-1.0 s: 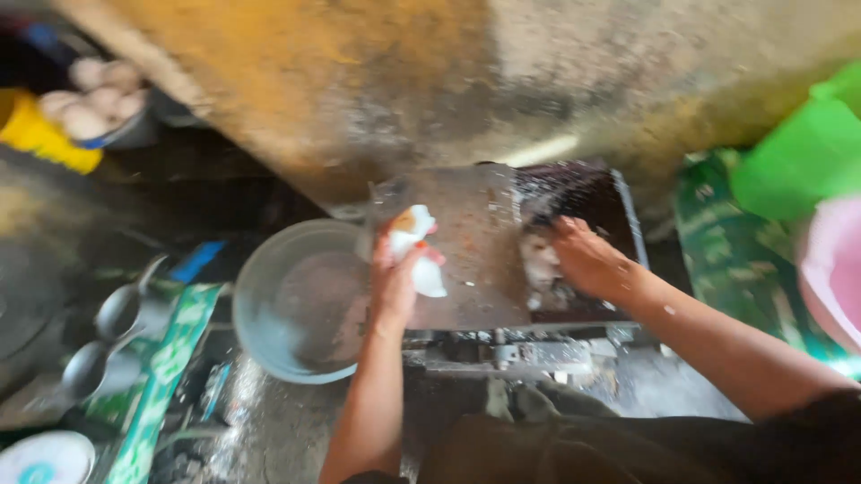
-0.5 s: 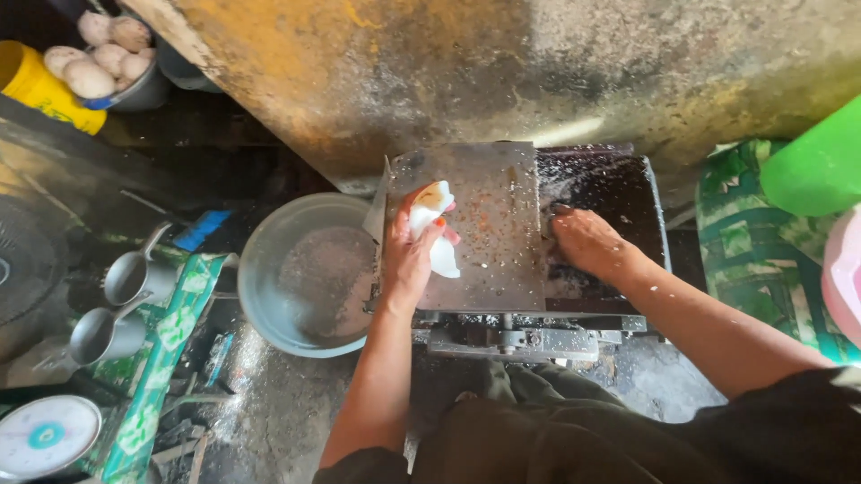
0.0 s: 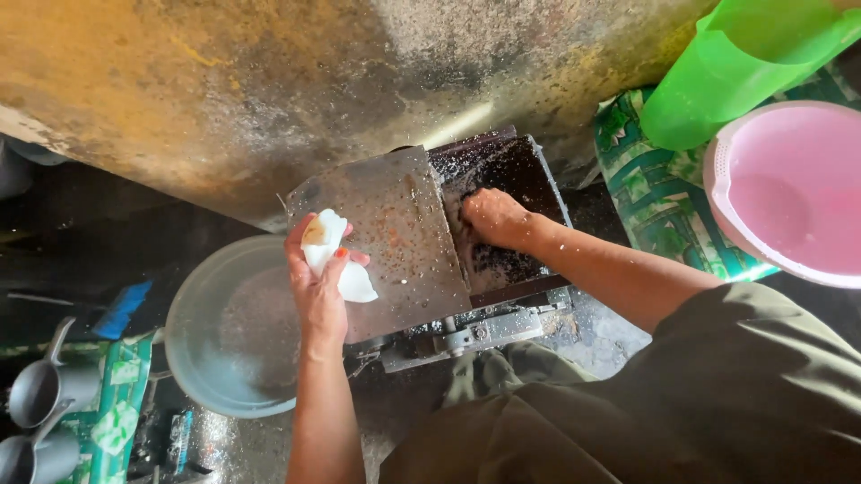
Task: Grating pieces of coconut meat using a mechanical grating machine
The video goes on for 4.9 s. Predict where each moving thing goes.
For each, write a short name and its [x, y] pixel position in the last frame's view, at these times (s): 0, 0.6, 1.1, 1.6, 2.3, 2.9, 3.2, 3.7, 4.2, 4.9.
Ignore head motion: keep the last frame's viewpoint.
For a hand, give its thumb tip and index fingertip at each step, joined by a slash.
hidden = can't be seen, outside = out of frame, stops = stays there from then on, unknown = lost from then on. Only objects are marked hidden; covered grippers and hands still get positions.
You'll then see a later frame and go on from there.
bunch of white coconut meat pieces: [336, 255] [375, 223] [458, 191] [463, 213] [462, 227] [467, 219] [470, 219] [459, 219] [472, 215] [470, 211]
left hand: [343, 246]/[316, 218] [352, 239]/[362, 198] [365, 250]/[307, 224] stops
right hand: [470, 237]/[476, 222] [403, 287]/[373, 252] [453, 228]/[457, 209] [464, 202]/[466, 199] [460, 215]/[462, 213] [486, 231]/[468, 197] [481, 232]/[468, 194] [480, 223]/[472, 201] [482, 237]/[479, 203] [487, 215]/[482, 206]

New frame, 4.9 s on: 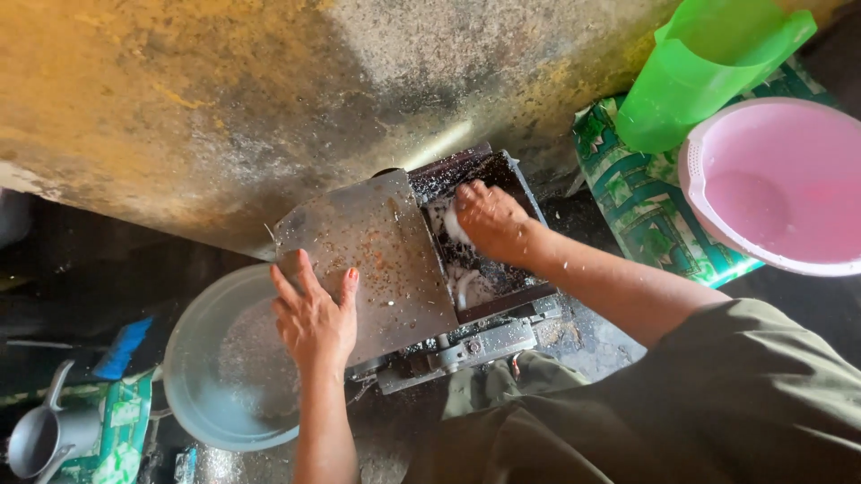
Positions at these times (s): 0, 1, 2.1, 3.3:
bunch of white coconut meat pieces: [456, 226] [464, 252] hidden hidden
right hand: [472, 229]/[467, 220] [487, 260]/[483, 240] [478, 268]/[475, 267] [462, 257]/[465, 260]

